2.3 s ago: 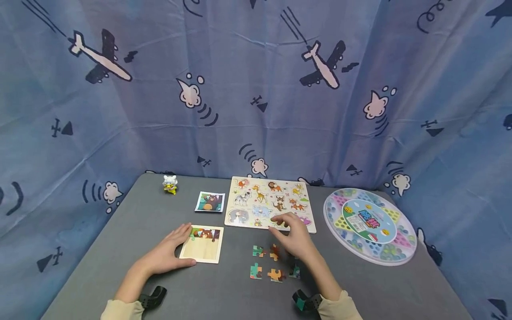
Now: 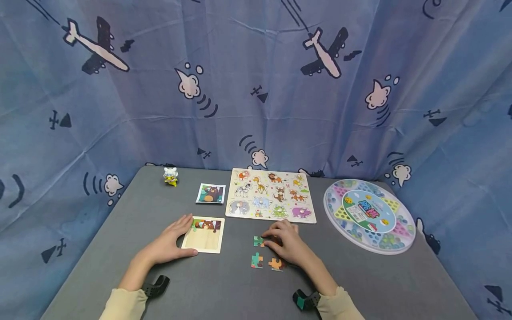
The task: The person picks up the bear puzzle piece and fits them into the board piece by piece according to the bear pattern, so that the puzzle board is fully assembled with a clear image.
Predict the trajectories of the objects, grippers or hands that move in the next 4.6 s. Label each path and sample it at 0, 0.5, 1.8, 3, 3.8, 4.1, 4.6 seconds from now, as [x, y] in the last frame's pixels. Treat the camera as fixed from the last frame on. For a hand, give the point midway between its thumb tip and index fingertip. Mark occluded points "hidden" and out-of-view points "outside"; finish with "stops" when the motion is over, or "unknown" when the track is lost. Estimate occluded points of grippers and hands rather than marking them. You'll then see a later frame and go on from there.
green puzzle edge piece: [258, 241] [258, 240] [225, 223] [193, 232] stops
right hand: [271, 240] [269, 241] [237, 223] [205, 233] stops

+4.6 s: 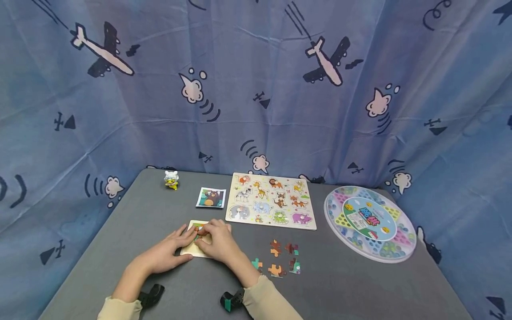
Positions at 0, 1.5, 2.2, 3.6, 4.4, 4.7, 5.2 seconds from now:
brown and orange puzzle piece: [275, 248] [275, 248] [275, 248] [275, 249] [275, 248] [277, 244] [273, 233]
right hand: [207, 238] [284, 220] [288, 244] [286, 247] [287, 247] [289, 243] [285, 232]

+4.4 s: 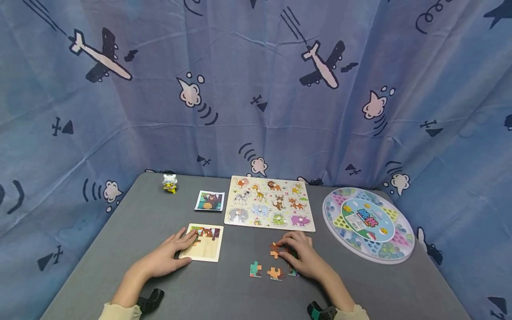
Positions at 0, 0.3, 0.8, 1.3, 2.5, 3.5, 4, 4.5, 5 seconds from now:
brown and orange puzzle piece: [274, 251] [276, 247] [272, 236] [249, 227] [202, 240] stops
right hand: [286, 249] [288, 245] [284, 235] [261, 227] [215, 237] stops

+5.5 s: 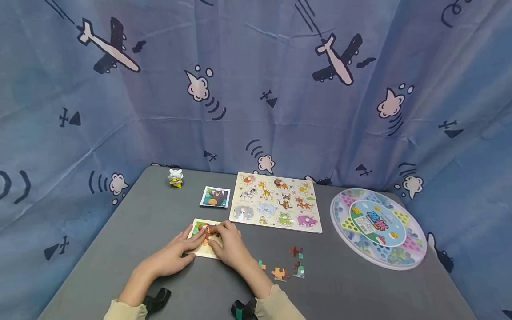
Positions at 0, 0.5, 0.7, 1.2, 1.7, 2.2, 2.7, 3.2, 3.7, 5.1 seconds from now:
dark brown and teal puzzle piece: [298, 252] [298, 252] [298, 252] [298, 252] [298, 252] [297, 252] [297, 253] [297, 253] [297, 253] [243, 227]
right hand: [218, 236] [227, 227] [232, 225] [289, 230] [317, 245] [309, 252] [308, 253] [308, 253] [309, 253] [254, 228]

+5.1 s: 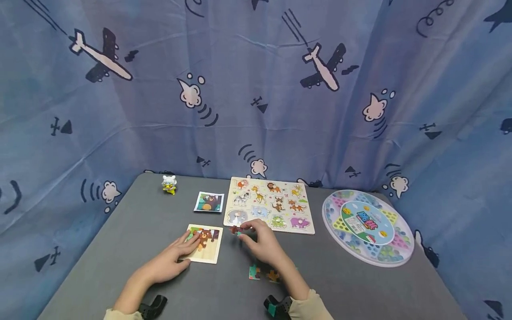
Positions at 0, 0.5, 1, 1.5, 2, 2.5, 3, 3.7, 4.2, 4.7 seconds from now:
dark brown and teal puzzle piece: [237, 230] [215, 242] stops
right hand: [248, 232] [226, 244] [224, 243] [223, 243] [223, 243] [223, 243] [222, 242] [222, 243] [223, 244] [256, 231]

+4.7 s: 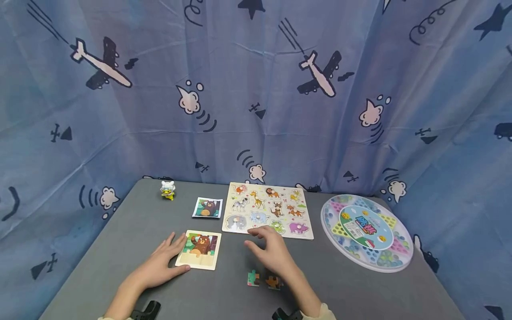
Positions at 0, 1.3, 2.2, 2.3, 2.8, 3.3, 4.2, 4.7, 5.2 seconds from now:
teal and orange puzzle corner piece: [253, 278] [253, 277] [254, 273] [254, 271] [254, 259] [238, 245] [207, 241] [192, 247] [186, 256]
right hand: [254, 237] [262, 278] [264, 274] [265, 273] [264, 261] [249, 247] [219, 242] [205, 250] [198, 255]

